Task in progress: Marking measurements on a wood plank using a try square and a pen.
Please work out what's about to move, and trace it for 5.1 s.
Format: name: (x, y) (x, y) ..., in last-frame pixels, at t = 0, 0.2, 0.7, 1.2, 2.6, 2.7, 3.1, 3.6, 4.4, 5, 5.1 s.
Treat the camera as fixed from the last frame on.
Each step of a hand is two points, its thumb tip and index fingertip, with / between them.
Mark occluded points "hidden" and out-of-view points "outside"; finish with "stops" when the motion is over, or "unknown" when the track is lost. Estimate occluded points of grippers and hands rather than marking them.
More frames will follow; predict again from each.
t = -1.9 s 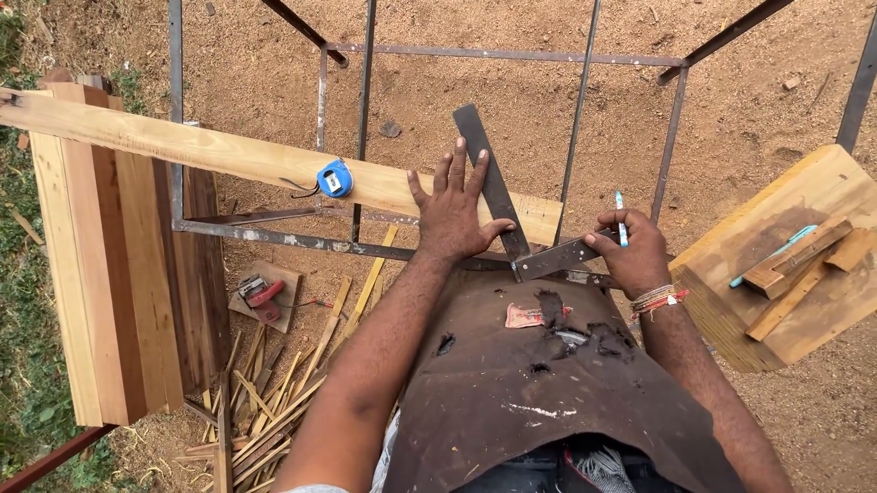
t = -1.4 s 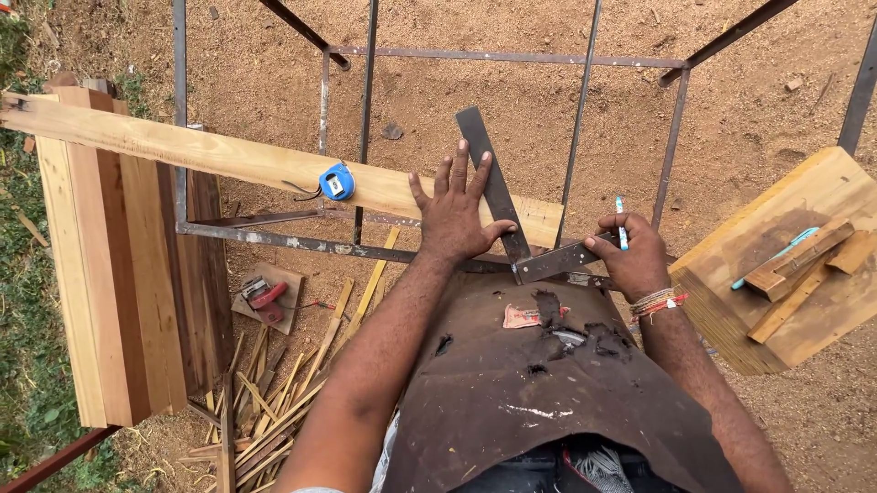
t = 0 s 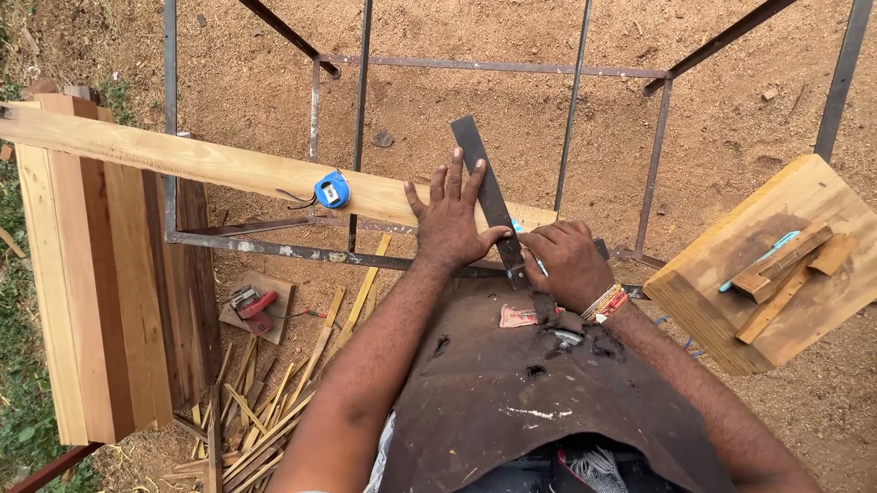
dark metal try square: (493, 205) (492, 205) (499, 204) (502, 204) (502, 201) (502, 201) (504, 202) (511, 197) stops
blue and white pen: (529, 248) (531, 244) (575, 250) (585, 243) (549, 236) (550, 237) (586, 232) (565, 275) (547, 285) (554, 274) (541, 267)
left hand: (507, 234)/(481, 164) (508, 233)/(480, 164) (510, 238)/(493, 163) (513, 234)/(490, 160) (514, 230)/(490, 159) (515, 230)/(490, 158) (512, 232)/(493, 161) (506, 237)/(526, 155) (504, 233)/(532, 162) stops
right hand: (524, 256)/(523, 238) (523, 254)/(523, 232) (542, 278)/(560, 245) (576, 286)/(569, 252) (538, 238)/(539, 226) (537, 239)/(539, 228) (570, 233)/(574, 214) (539, 285)/(553, 264) (520, 291)/(534, 278) (546, 275)/(549, 248) (534, 268)/(540, 244)

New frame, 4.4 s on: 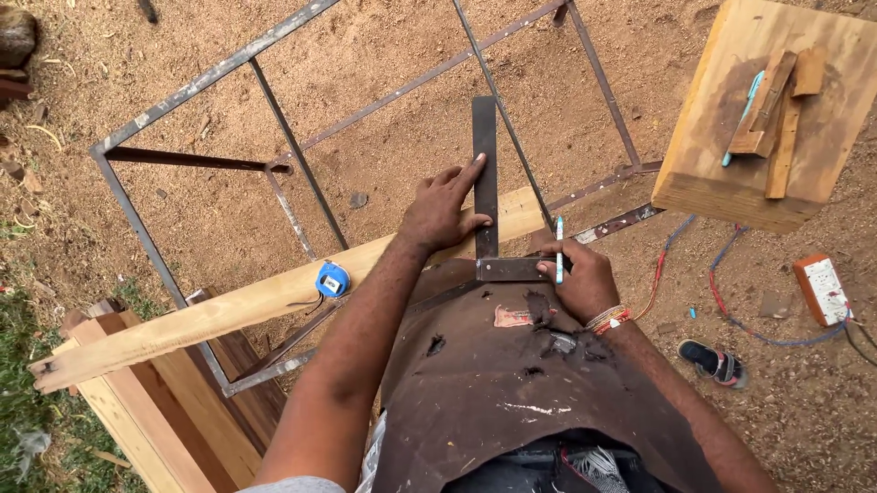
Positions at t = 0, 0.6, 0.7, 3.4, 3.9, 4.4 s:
dark metal try square: (485, 192) (484, 194) (483, 193) (481, 242) stops
blue and white pen: (559, 249) (552, 238) (539, 238) hidden hidden hidden
left hand: (494, 227)/(481, 155) (492, 228)/(480, 158) (491, 226)/(478, 158) (487, 266)/(473, 205) stops
right hand: (539, 268)/(544, 250) (544, 243)/(537, 218) (532, 243)/(527, 219) unknown

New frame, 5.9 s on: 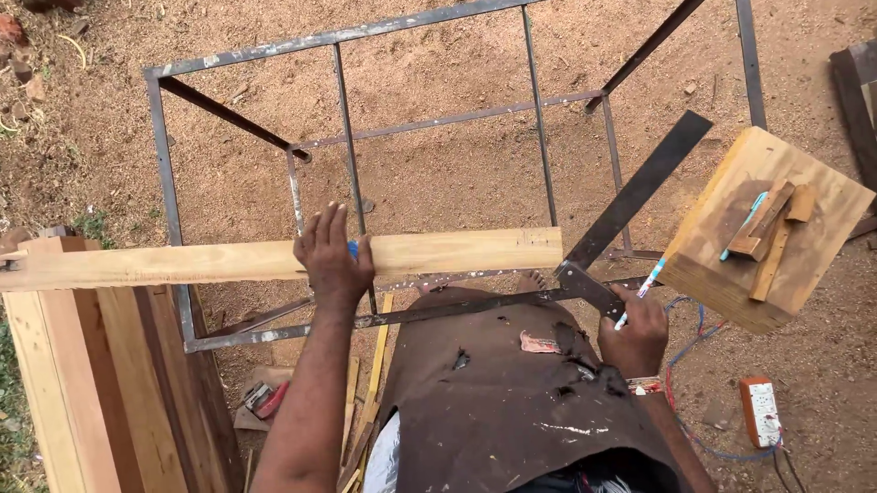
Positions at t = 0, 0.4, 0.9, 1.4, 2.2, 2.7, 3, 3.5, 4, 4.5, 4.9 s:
dark metal try square: (623, 208) (630, 208) (455, 228) (394, 256) (380, 259) (381, 263) (381, 261) (380, 262) (381, 255) (380, 259) (391, 251)
blue and white pen: (640, 293) (642, 292) (531, 279) (586, 263) (560, 247) (562, 249) (562, 255) (573, 252) (561, 252) (606, 238) (646, 230)
blue tape measure: (352, 251) (360, 261) (442, 280) hidden hidden hidden hidden hidden hidden hidden hidden
left hand: (369, 241)/(345, 206) (374, 260)/(351, 228) (448, 257)/(466, 259) (427, 282)/(433, 308) (418, 288)/(422, 313) (418, 289)/(422, 313) (418, 288)/(421, 313) (419, 290)/(422, 314) (421, 288)/(422, 311) (422, 287)/(422, 311) (431, 288)/(432, 313)
right hand: (608, 314)/(612, 288) (608, 312)/(618, 287) (539, 314)/(524, 290) (581, 254)/(569, 248) (551, 246)/(549, 235) (554, 243)/(551, 234) (555, 248)/(552, 240) (565, 248)/(563, 241) (560, 246)/(558, 236) (597, 235)/(601, 224) (604, 252)/(641, 213)

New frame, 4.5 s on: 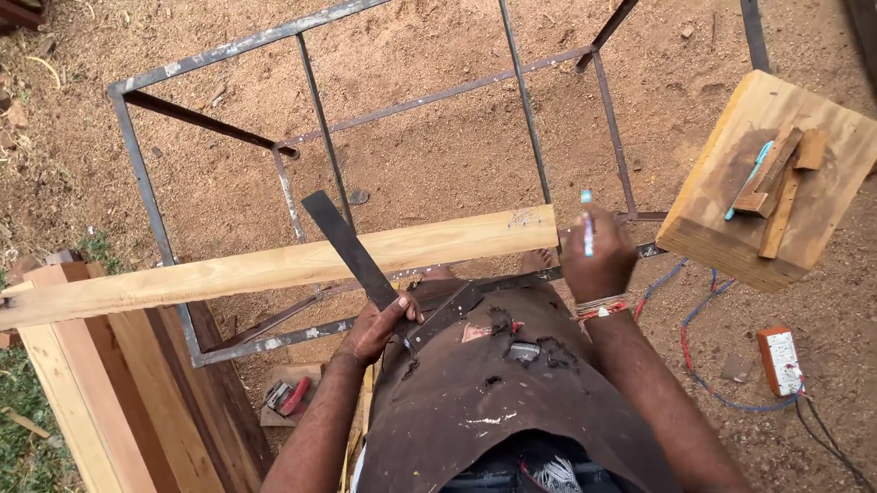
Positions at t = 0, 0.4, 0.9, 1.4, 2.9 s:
dark metal try square: (362, 267) (371, 259) (471, 190) (767, 229) hidden
blue and white pen: (588, 225) (627, 214) (552, 245) (779, 295) (512, 242)
blue tape measure: hidden hidden hidden (588, 253) (665, 245)
long pale wood plank: (278, 268) (278, 268) (278, 268) (278, 268) (218, 314)
left hand: (406, 292)/(410, 314) (415, 292)/(420, 315) (508, 241)/(505, 268) (585, 261)/(596, 232) (393, 302)/(390, 247)
right hand: (578, 223)/(582, 210) (586, 240)/(620, 196) (544, 304)/(541, 253) (718, 310)/(754, 293) (501, 298)/(500, 235)

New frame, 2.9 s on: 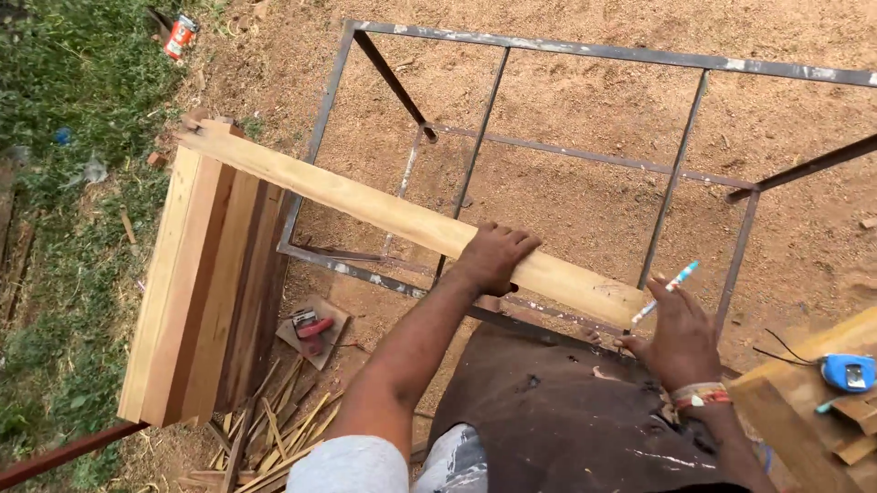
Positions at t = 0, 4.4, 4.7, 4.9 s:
blue and white pen: (662, 294) (543, 263) (570, 281) (643, 305)
long pale wood plank: (404, 219) (316, 211) stops
right hand: (620, 340)/(652, 282) (523, 272)/(534, 265) (552, 278)/(561, 272) (626, 294)/(623, 287)

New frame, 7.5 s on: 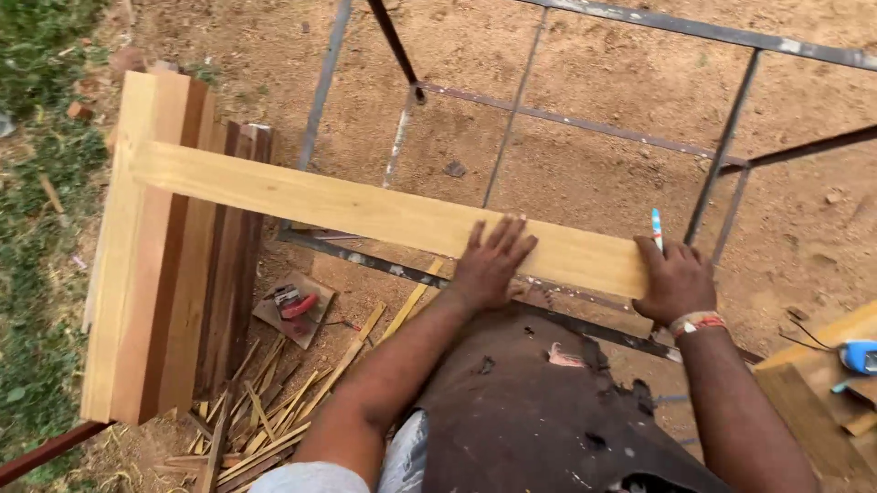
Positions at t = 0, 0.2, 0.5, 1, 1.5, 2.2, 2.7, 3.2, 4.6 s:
blue and white pen: (659, 241) (645, 242) (666, 283) (625, 291) (631, 281) (657, 280) (667, 257) (638, 240) (573, 243)
long pale wood plank: (386, 214) (360, 216) (384, 217) (384, 217) (384, 217) (384, 217) (364, 218) (381, 221) (381, 221)
left hand: (521, 294)/(531, 236) (489, 281)/(512, 216) (494, 272)/(510, 213) (498, 278)/(508, 213) (493, 270)/(512, 212) (497, 270)/(514, 210) (487, 280)/(504, 215) (491, 250)/(463, 213) (484, 248)/(458, 212)
right hand: (639, 298)/(638, 240) (625, 296)/(632, 236) (670, 280)/(648, 261) (604, 274)/(608, 270) (607, 274)/(609, 269) (630, 273)/(631, 270) (645, 244)/(649, 237) (612, 229)/(595, 225) (551, 257)/(550, 253)

